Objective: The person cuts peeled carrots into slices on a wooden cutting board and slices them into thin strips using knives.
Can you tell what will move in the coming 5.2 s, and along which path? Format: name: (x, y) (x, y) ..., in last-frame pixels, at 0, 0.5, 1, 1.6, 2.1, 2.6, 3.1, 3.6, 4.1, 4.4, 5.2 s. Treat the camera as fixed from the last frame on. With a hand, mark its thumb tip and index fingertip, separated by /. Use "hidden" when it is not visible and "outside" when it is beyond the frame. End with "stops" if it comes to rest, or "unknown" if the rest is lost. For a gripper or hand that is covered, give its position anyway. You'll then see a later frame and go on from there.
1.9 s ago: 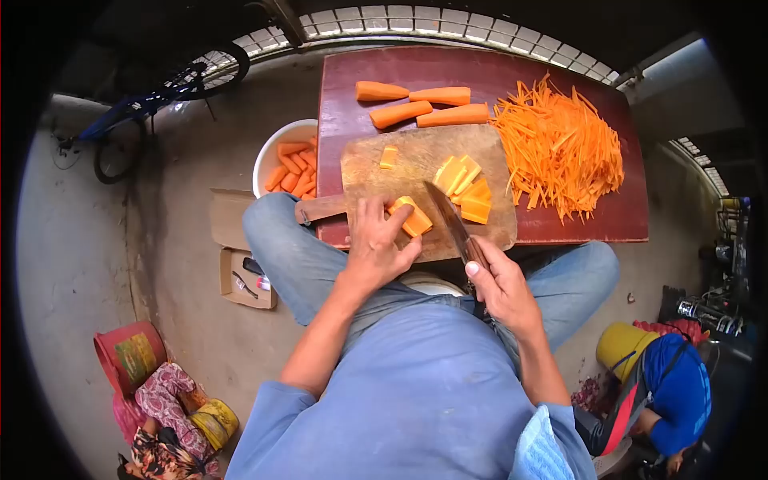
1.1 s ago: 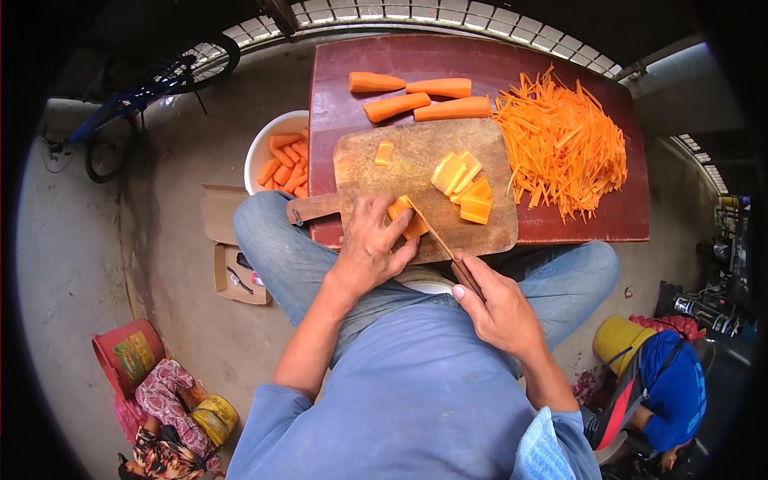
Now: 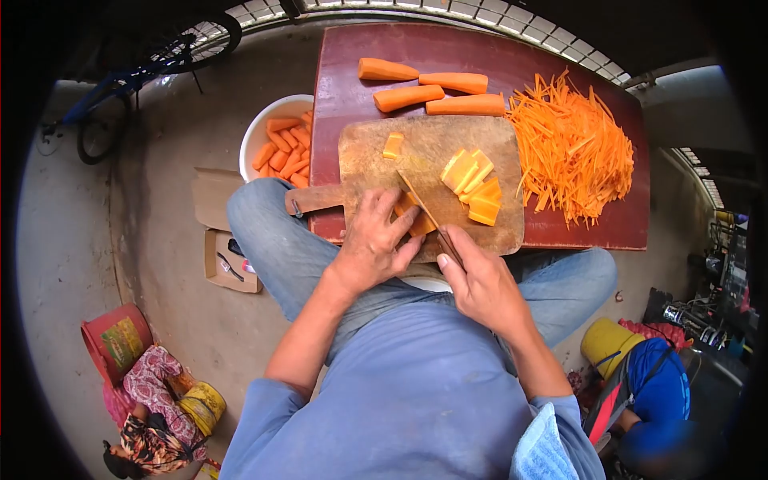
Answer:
cleaver with wooden handle: (427, 214) (431, 217) (438, 235) (419, 210) (421, 216) (430, 228) (415, 211) (411, 208) (426, 225) (411, 211) (415, 216)
right hand: (443, 263)/(447, 233) (448, 259)/(450, 233) (451, 277)/(454, 247) (436, 256)/(439, 227) (436, 258)/(439, 228) (444, 276)/(448, 246) (429, 255)/(432, 226) (427, 248)/(428, 219) (442, 269)/(445, 237) (429, 253)/(432, 224) (431, 261)/(434, 233)

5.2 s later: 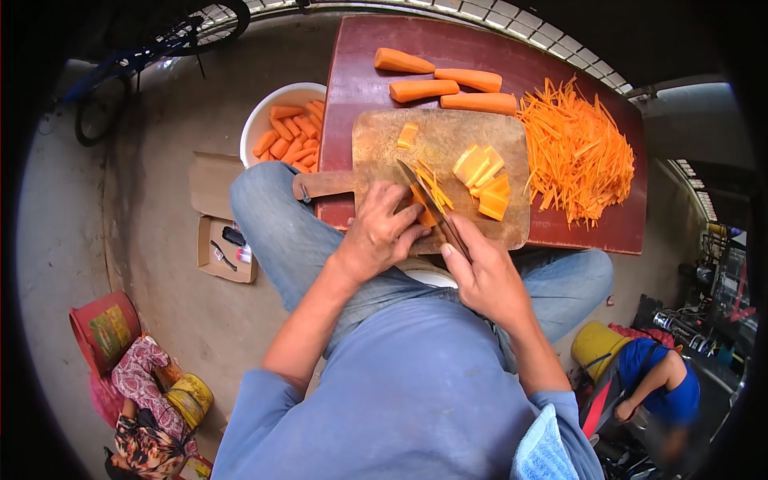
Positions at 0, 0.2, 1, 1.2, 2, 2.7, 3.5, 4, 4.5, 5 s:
cleaver with wooden handle: (431, 205) (434, 218) (437, 225) (426, 205) (427, 211) (420, 198) (418, 201) (426, 213) (426, 215) (418, 206)
left hand: (419, 232)/(423, 208) (420, 231)/(423, 208) (421, 229)/(419, 213) (418, 229)/(415, 218) (415, 222)/(421, 207) (414, 222)/(419, 209) (397, 221)/(414, 206) stops
right hand: (446, 251)/(448, 223) (444, 260)/(448, 232) (449, 264)/(452, 237) (442, 249)/(444, 221) (442, 254)/(443, 226) (436, 237)/(439, 210) (433, 245)/(436, 215) (441, 256)/(444, 227) (440, 256)/(442, 227) (431, 249)/(435, 219)

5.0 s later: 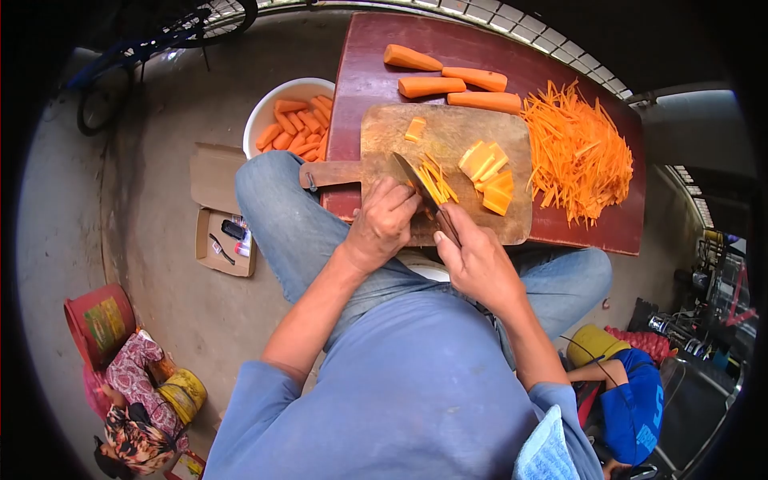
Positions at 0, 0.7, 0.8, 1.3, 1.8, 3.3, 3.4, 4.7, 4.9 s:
cleaver with wooden handle: (426, 197) (433, 209) (432, 207) (431, 207) (434, 210) (456, 241) (459, 242) (471, 235) (470, 238)
stack of carrot slices: (434, 185) (433, 188) (434, 186) (434, 186) (434, 186) (447, 198) (450, 197) (446, 185) (449, 187)
left hand: (408, 211)/(419, 199) (405, 214)/(418, 200) (404, 213)/(417, 199) (406, 213)/(419, 201) (404, 213)/(418, 200) (438, 193)/(446, 178) (443, 186)/(450, 172) (450, 226)/(437, 201) (453, 234)/(443, 208)
right hand: (438, 239)/(441, 210) (448, 249)/(451, 225) (447, 244)/(450, 222) (445, 246)/(447, 221) (448, 247)/(450, 225) (468, 275)/(462, 248) (472, 279)/(466, 252) (478, 269)/(477, 245) (477, 275)/(473, 250)

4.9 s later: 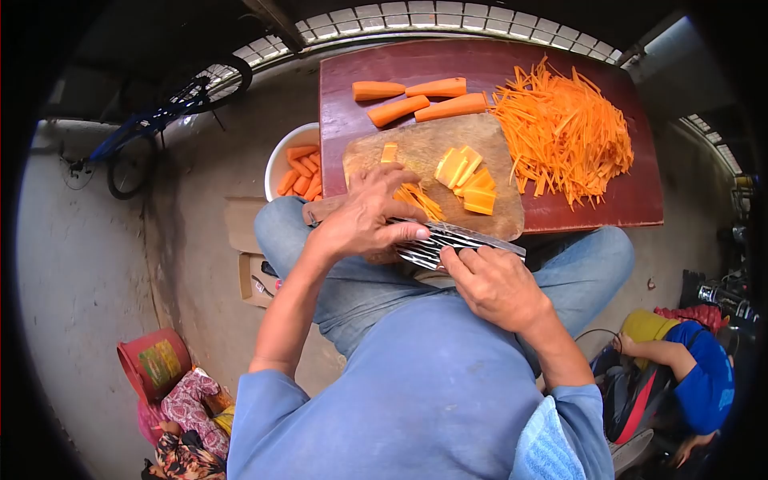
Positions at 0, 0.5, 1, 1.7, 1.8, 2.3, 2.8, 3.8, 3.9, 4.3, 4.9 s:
cleaver with wooden handle: (446, 242) (443, 243) (453, 202) (458, 217) (449, 222) (439, 230) (570, 166) (457, 223) (455, 222) (454, 215) (441, 228)
stack of carrot slices: (418, 199) (420, 199) (414, 209) (414, 209) (411, 212) (412, 215) (550, 136) hidden hidden hidden hidden
small carrot piece: (389, 154) (389, 154) (389, 154) (389, 154) (389, 154) (389, 154) (389, 154) (389, 154) (389, 154) (406, 200) (410, 201)
left hand: (426, 242)/(420, 219) (429, 230)/(423, 204) (405, 237)/(386, 195) (412, 235)/(391, 185) (411, 235)/(391, 186) (402, 229)/(398, 190) (533, 149)/(558, 125) (381, 179)/(374, 145) (388, 172)/(380, 140) (409, 210)/(410, 192) (407, 221)/(410, 205)
right hand: (460, 277)/(451, 253) (455, 275)/(448, 253) (474, 230)/(472, 204) (482, 224)/(472, 221) (473, 226)/(463, 224) (457, 230)/(446, 231) (585, 176)/(576, 174) (474, 235)/(465, 229) (471, 236)/(462, 230) (470, 249)/(468, 227) (457, 263)/(457, 234)

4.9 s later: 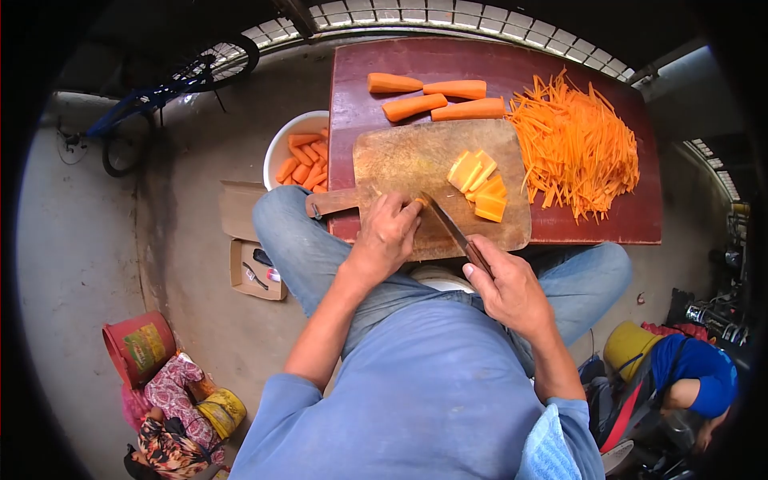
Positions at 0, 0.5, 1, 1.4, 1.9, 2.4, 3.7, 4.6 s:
cleaver with wooden handle: (454, 233) (448, 235) (432, 224) (425, 227) (432, 239) (424, 226) (439, 240) (447, 251)
small carrot piece: (421, 202) (420, 206) (420, 209) (420, 208) (421, 209) (421, 208) (396, 227) (396, 228)
left hand: (416, 222)/(421, 206) (423, 229)/(425, 215) (405, 233)/(423, 216) (403, 234)/(418, 219) (405, 233)/(417, 219) (405, 233)/(414, 222) (399, 239)/(398, 208) (392, 237)/(394, 206)
right hand: (468, 270)/(469, 240) (464, 276)/(466, 246) (446, 258)/(446, 228) (440, 265)/(440, 235) (446, 274)/(446, 249) (440, 266)/(440, 238) (462, 247)/(454, 250) (473, 249)/(474, 259)

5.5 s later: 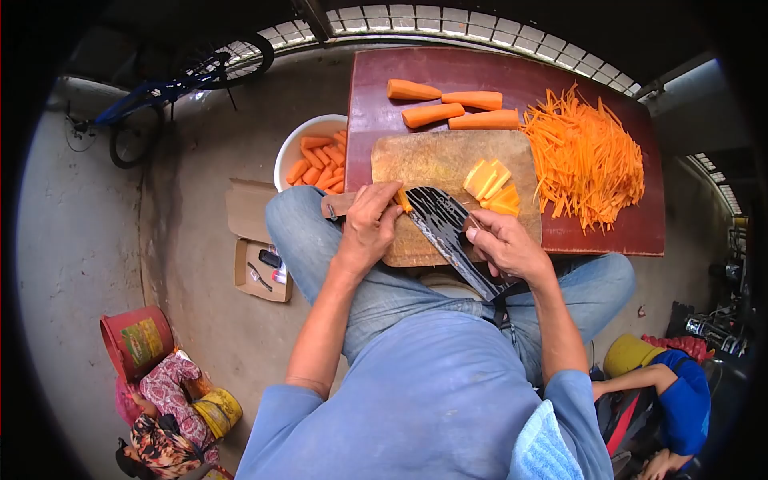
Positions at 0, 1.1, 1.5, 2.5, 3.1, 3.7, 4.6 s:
cleaver with wooden handle: (448, 229) (607, 223) (600, 225) (546, 236) (477, 232) (475, 231) (460, 214)
stack of carrot slices: (481, 179) (481, 179) (493, 180) (466, 186) (435, 208) stops
left hand: (397, 209)/(400, 184) (558, 193)/(578, 178) (502, 196)/(517, 166) (463, 200)/(488, 161) (440, 228)/(435, 187) (444, 225)/(439, 196) (441, 226)/(436, 196)
right hand: (468, 233)/(472, 242) (616, 239)/(610, 236) (609, 250)/(601, 242) (552, 265)/(554, 243) (491, 269)/(494, 246) (491, 266)/(496, 243) (474, 251)/(478, 227)

